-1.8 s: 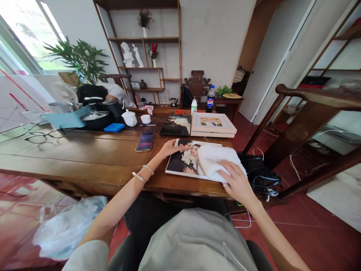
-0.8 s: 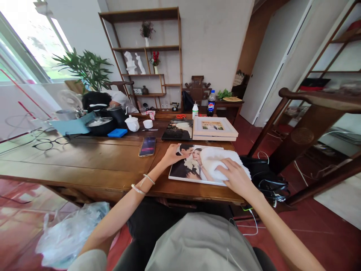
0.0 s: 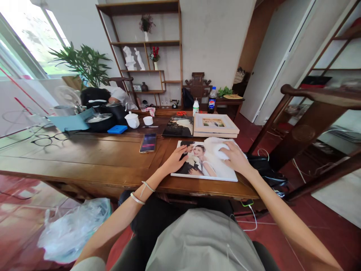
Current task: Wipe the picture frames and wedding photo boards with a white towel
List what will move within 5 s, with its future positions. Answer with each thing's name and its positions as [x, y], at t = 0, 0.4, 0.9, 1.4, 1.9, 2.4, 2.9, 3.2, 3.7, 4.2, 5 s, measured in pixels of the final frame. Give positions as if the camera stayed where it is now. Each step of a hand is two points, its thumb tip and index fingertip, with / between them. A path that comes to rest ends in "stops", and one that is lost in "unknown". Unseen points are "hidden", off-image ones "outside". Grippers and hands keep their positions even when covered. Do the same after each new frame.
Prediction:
white towel: [222, 149] [222, 168] [219, 146] [219, 157] [219, 167] [217, 146] [205, 164] [200, 165] [225, 158] [191, 140] [224, 169]
right hand: [227, 157]/[219, 152] [225, 183]/[212, 180] [215, 157]/[210, 152] [216, 168]/[210, 165] [219, 185]/[207, 180] [211, 156]/[207, 152] [198, 183]/[190, 173] [185, 177]/[181, 170] [228, 172]/[215, 166] [189, 146]/[182, 143] [233, 189]/[219, 187]

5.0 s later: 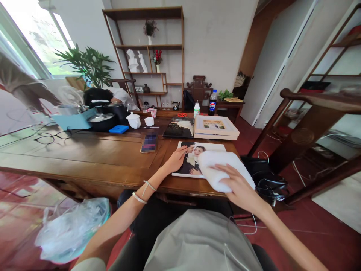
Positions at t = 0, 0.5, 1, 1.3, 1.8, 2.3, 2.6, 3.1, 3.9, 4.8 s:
white towel: [223, 169] [222, 147] [221, 170] [219, 152] [225, 171] [219, 147] [215, 152] [213, 149] [213, 156] [215, 149]
right hand: [232, 190]/[218, 187] [218, 155]/[218, 155] [231, 190]/[217, 187] [219, 163]/[213, 159] [228, 189]/[217, 186] [216, 157]/[211, 154] [216, 164]/[207, 161] [211, 158]/[204, 154] [211, 168]/[206, 166] [213, 159]/[208, 157]

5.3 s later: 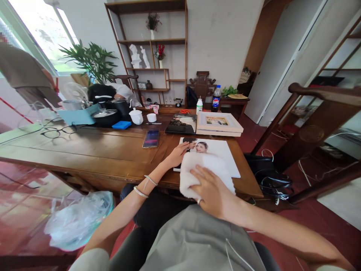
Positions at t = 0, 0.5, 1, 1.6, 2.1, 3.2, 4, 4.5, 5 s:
white towel: [206, 175] [203, 159] [216, 145] [208, 140] [227, 173] [220, 155] [216, 164] [215, 139] [205, 161]
right hand: [198, 192]/[191, 185] [192, 174]/[186, 167] [212, 155]/[205, 153] [205, 146]/[202, 146] [237, 194]/[222, 191] [223, 167]/[214, 165] [224, 176]/[215, 176] [209, 146]/[207, 143] [209, 174]/[198, 174]

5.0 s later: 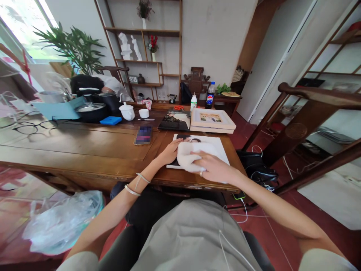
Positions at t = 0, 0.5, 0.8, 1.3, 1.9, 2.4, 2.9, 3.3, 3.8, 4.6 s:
white towel: [199, 157] [208, 137] [202, 152] [205, 150] [202, 142] [193, 133] [217, 149] [210, 152] [215, 141] [213, 137]
right hand: [203, 170]/[192, 170] [202, 144]/[198, 141] [198, 169]/[189, 162] [193, 162]/[188, 155] [192, 147]/[190, 145] [186, 134]/[184, 133] [209, 152]/[208, 153] [209, 160]/[212, 160] [211, 151]/[207, 149] [207, 143]/[212, 146]

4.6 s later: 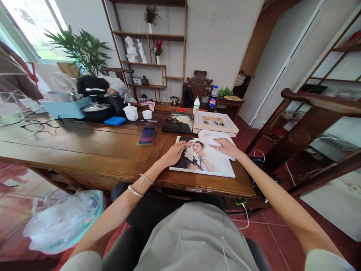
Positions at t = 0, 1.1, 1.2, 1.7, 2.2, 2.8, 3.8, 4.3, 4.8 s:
white towel: [216, 140] [211, 143] [211, 150] [210, 143] [205, 157] [212, 140] [208, 152] [202, 161] [191, 133]
right hand: [210, 146]/[214, 149] [208, 155]/[203, 151] [210, 164]/[202, 161] [204, 154]/[200, 150] [200, 174]/[194, 170] [204, 147]/[202, 143] [193, 158]/[192, 154] [195, 176]/[188, 170] [185, 137]/[183, 136]

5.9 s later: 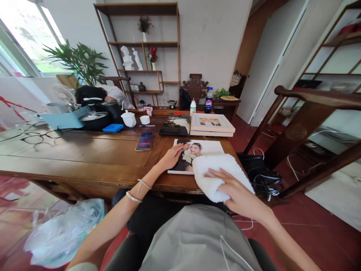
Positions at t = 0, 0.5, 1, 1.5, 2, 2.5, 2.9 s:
white towel: [221, 175] [215, 148] [203, 150] [220, 150] [213, 145] [216, 159] [211, 147]
right hand: [233, 198]/[220, 200] [213, 153]/[209, 154] [206, 163]/[196, 162] [216, 163]/[207, 157] [211, 156]/[203, 153] [217, 176]/[205, 173] [210, 159]/[202, 157]

